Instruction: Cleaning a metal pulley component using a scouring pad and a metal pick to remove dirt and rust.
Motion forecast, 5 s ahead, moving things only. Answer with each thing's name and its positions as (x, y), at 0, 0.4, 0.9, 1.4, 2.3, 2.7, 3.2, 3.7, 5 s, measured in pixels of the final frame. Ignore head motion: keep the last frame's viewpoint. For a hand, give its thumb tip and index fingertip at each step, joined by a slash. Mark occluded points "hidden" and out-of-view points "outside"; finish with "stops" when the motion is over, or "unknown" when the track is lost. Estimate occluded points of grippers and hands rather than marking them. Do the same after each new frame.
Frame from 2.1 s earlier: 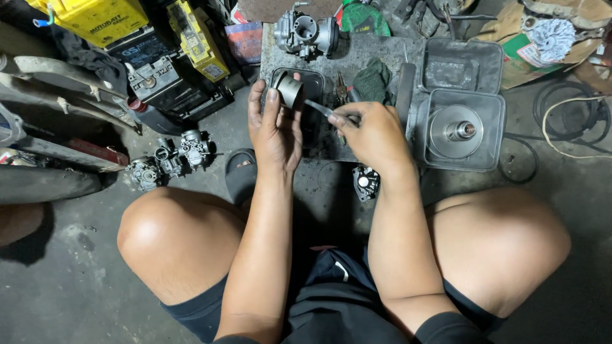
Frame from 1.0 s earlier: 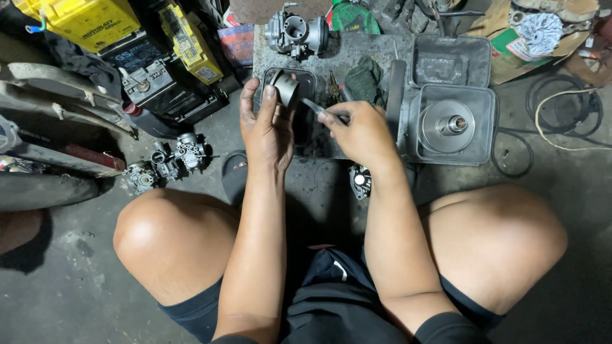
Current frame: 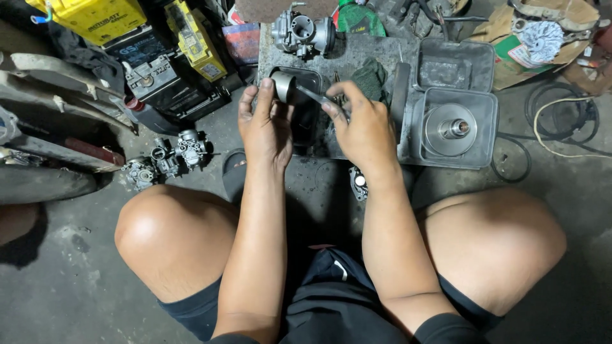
dirty toothbrush with green bristles: (320, 99) (318, 115) (320, 111) (317, 106) (318, 114) (310, 120) (320, 103) (312, 116) (322, 103)
left hand: (266, 78)/(254, 86) (269, 78)/(258, 83) (277, 80)/(264, 78) (264, 79)/(254, 78) (270, 83)/(261, 79) (264, 86)/(256, 81) (265, 79)/(256, 82) stops
right hand: (329, 108)/(329, 97) (330, 116)/(324, 129) (329, 118)/(324, 108) (328, 114)/(319, 108) (326, 116)/(321, 117) (322, 122)/(312, 120) (323, 110)/(330, 102) (323, 122)/(319, 127) (325, 110)/(334, 106)

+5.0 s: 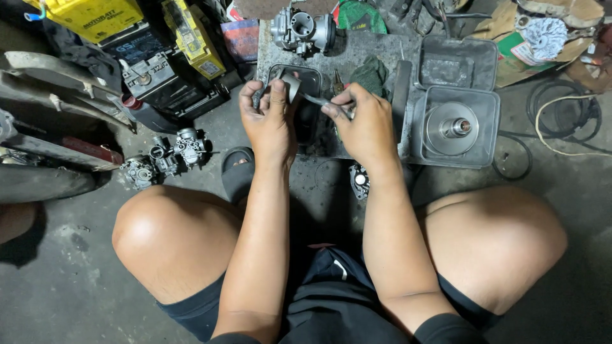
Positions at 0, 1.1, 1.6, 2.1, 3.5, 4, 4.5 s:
flanged metal pulley sleeve: (287, 86) (281, 87) (284, 90) (265, 89) (292, 87) (287, 84) (295, 86)
dirty toothbrush with green bristles: (323, 102) (316, 106) (327, 101) (349, 96) (337, 96) (324, 111) (343, 99)
left hand: (277, 81)/(259, 84) (274, 74)/(254, 80) (281, 78)/(256, 86) (249, 78)/(240, 89) (285, 86)/(251, 79) (285, 94)/(247, 81) (307, 106)/(260, 69)
right hand: (326, 109)/(335, 105) (318, 111)/(317, 103) (326, 111)/(329, 99) (347, 102)/(356, 98) (338, 101)/(342, 94) (333, 120)/(326, 116) (357, 113)/(355, 105)

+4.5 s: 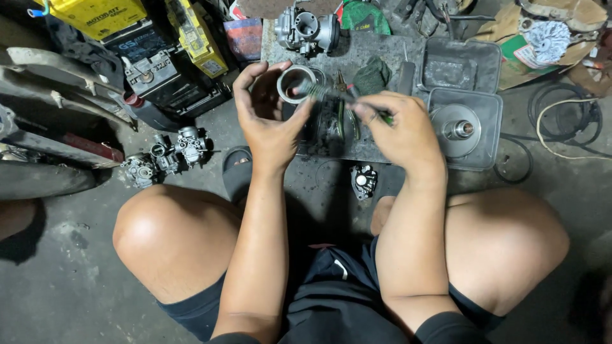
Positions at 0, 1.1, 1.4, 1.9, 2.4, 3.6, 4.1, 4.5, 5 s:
flanged metal pulley sleeve: (298, 84) (312, 110) (310, 106) (314, 101) (324, 108) (332, 103) stops
dirty toothbrush with green bristles: (346, 98) (352, 96) (353, 97) (349, 87) (333, 86) (354, 77) (384, 75) (406, 113) (407, 106)
left hand: (310, 105)/(264, 67) (328, 126)/(286, 56) (325, 123)/(281, 53) (306, 103)/(277, 63) (310, 94)/(317, 82) (331, 120)/(324, 78) stops
right hand: (360, 113)/(358, 104) (369, 111)/(367, 103) (367, 109)/(361, 105) (363, 104)/(360, 101) (323, 125)/(335, 102) (345, 111)/(347, 95) (348, 123)/(361, 104) (375, 140)/(375, 133) (377, 126)/(374, 130)

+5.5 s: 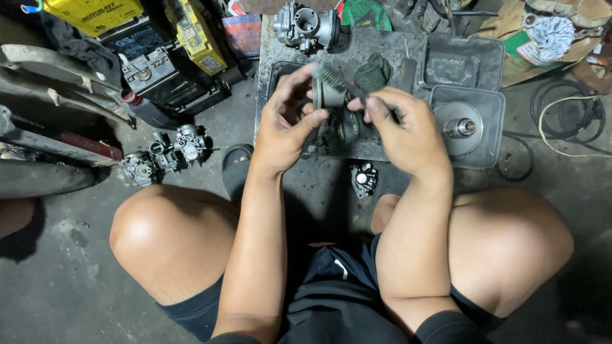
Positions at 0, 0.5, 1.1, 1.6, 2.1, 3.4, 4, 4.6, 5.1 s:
flanged metal pulley sleeve: (328, 93) (318, 81) (322, 82) (311, 74) (311, 75) (304, 73) (297, 72) (309, 86) (293, 70)
dirty toothbrush with green bristles: (357, 93) (354, 95) (367, 88) (358, 91) (342, 100) (338, 105) (360, 83) (364, 97) (350, 96)
left hand: (330, 112)/(314, 67) (322, 107)/(303, 63) (326, 109)/(307, 63) (311, 98)/(295, 69) (316, 87)/(298, 78) (296, 84)/(304, 81) (292, 87)/(294, 70) (298, 96)/(299, 73) (292, 89)/(275, 61)
right hand: (369, 97)/(358, 114) (366, 109)/(361, 111) (379, 103)/(378, 109) (370, 108)/(365, 107) (356, 104)/(351, 116) (349, 111)/(343, 116) (376, 91)/(363, 102) (368, 106)/(368, 102) (370, 114)/(360, 104)

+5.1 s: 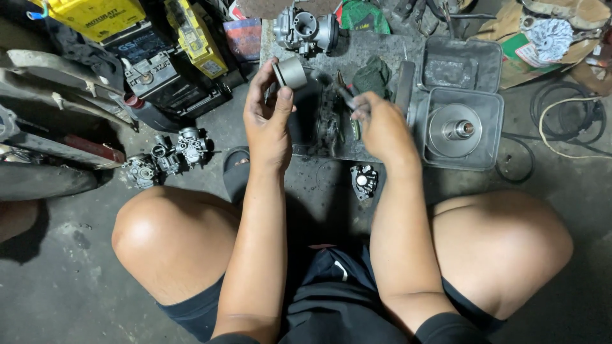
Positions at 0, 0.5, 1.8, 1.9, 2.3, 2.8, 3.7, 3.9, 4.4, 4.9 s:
flanged metal pulley sleeve: (290, 74) (301, 87) (330, 80) (335, 78) (348, 79) (334, 73) (352, 60) (349, 65) (293, 58) (284, 71)
dirty toothbrush with green bristles: (347, 98) (333, 112) hidden hidden hidden hidden hidden hidden (345, 97) (343, 102)
left hand: (289, 91)/(271, 65) (296, 91)/(285, 73) (344, 102)/(302, 43) (346, 102)/(302, 38) (353, 111)/(328, 36) (312, 85)/(310, 55) (375, 83)/(342, 35) (370, 86)/(341, 44) (315, 70)/(283, 42) (309, 79)/(275, 49)
right hand: (367, 115)/(357, 106) (343, 130)/(338, 115) (367, 67)/(338, 75) (372, 68)/(344, 74) (374, 73)/(359, 87) (363, 65)/(350, 40) (378, 51)/(362, 56) (371, 59)/(355, 64) (345, 106)/(347, 92) (340, 119)/(346, 106)

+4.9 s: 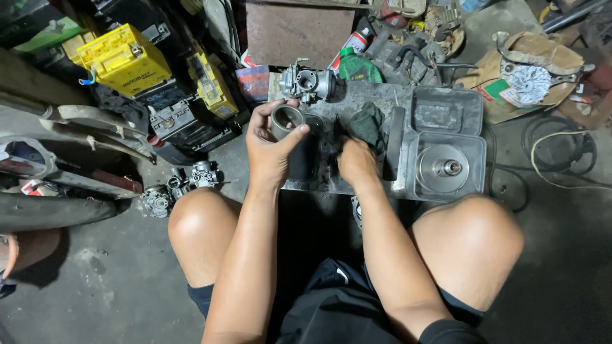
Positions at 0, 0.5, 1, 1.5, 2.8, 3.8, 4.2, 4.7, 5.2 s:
flanged metal pulley sleeve: (287, 120) (282, 124) (281, 122) (278, 125) (283, 124) (293, 130) (293, 130) (299, 135) (285, 125)
dirty toothbrush with green bristles: (340, 141) (326, 143) (339, 135) (332, 128) (328, 138) (332, 141) (339, 132) (333, 134) (334, 141)
left hand: (308, 127)/(280, 103) (304, 133)/(278, 105) (300, 135)/(271, 101) (300, 137)/(271, 105) (301, 136)/(279, 101) (306, 140)/(292, 112) (304, 143)/(293, 112) (309, 145)/(303, 120) (300, 135)/(285, 106)
right hand: (338, 157)/(344, 145) (331, 150)/(327, 139) (338, 138)/(336, 134) (345, 133)/(337, 136) (343, 141)/(334, 142) (348, 143)/(339, 146) (353, 136)/(347, 138) (344, 135)/(335, 138) (350, 142)/(341, 148)

